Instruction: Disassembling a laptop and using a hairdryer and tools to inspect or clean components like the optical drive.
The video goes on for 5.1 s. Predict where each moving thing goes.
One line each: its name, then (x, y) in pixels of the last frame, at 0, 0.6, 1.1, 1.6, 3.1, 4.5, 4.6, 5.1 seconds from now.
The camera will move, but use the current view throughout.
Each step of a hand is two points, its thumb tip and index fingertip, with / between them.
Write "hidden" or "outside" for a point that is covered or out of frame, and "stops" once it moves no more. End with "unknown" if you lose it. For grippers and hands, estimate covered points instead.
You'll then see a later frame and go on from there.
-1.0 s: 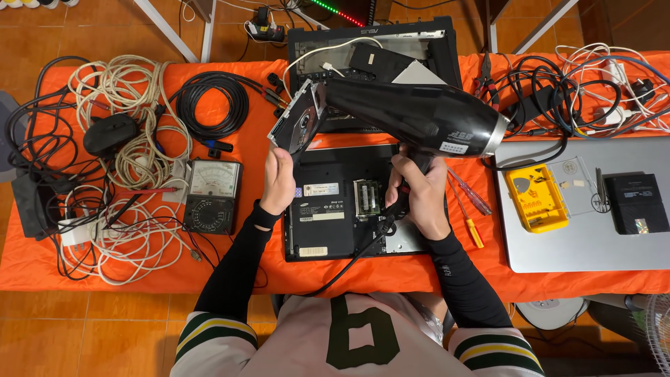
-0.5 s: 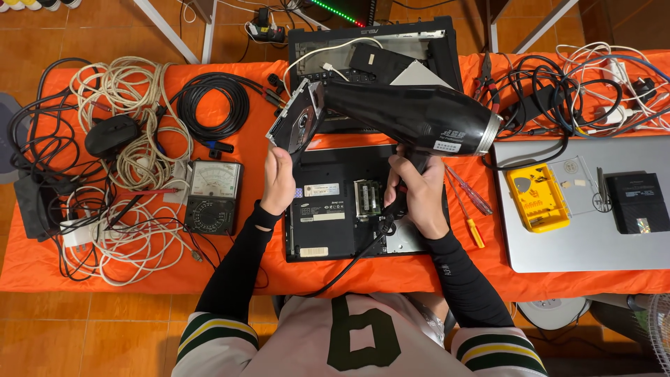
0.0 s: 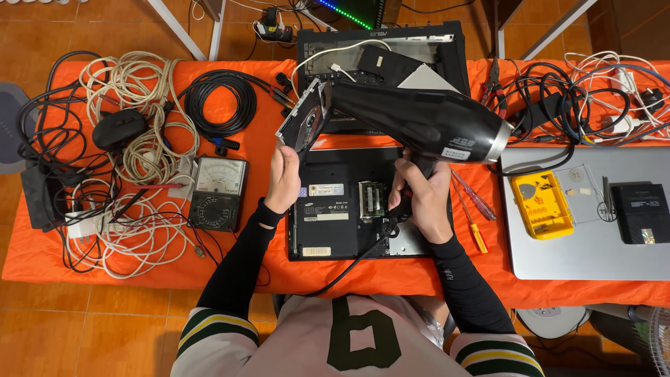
black hairdryer: (421, 123) (421, 120) (419, 120) (421, 121) (420, 120) (406, 124) (403, 124) (384, 132)
laptop optical drive: (305, 119) (305, 121) (305, 122) (305, 121) (304, 124) (283, 116) (284, 114) (271, 108)
left hand: (287, 148)/(299, 152) (285, 150)/(295, 160) (286, 151)/(296, 162) (287, 152)/(299, 160) (285, 153)/(306, 141) (258, 144)/(278, 164) (259, 143)/(280, 161) (261, 143)/(275, 140)
right hand: (402, 163)/(401, 160) (403, 161)/(402, 159) (402, 161)/(402, 156) (403, 162)/(401, 158) (403, 160)/(404, 154) (392, 164)/(393, 158) (390, 165)/(391, 159) (379, 174)/(378, 169)

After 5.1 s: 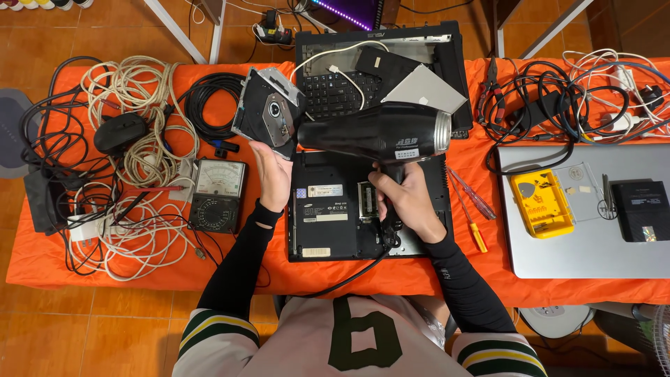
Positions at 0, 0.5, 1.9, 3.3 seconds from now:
black hairdryer: (379, 135) (371, 140) (433, 117) (435, 118)
laptop optical drive: (269, 112) (264, 112) (291, 126) (290, 128)
left hand: (258, 147)/(273, 144) (254, 146)/(258, 131) (258, 140)/(277, 121) (253, 139)/(275, 121)
right hand: (374, 176)/(374, 171) (369, 180)/(369, 175) (420, 154)/(418, 150) (421, 156)/(419, 152)

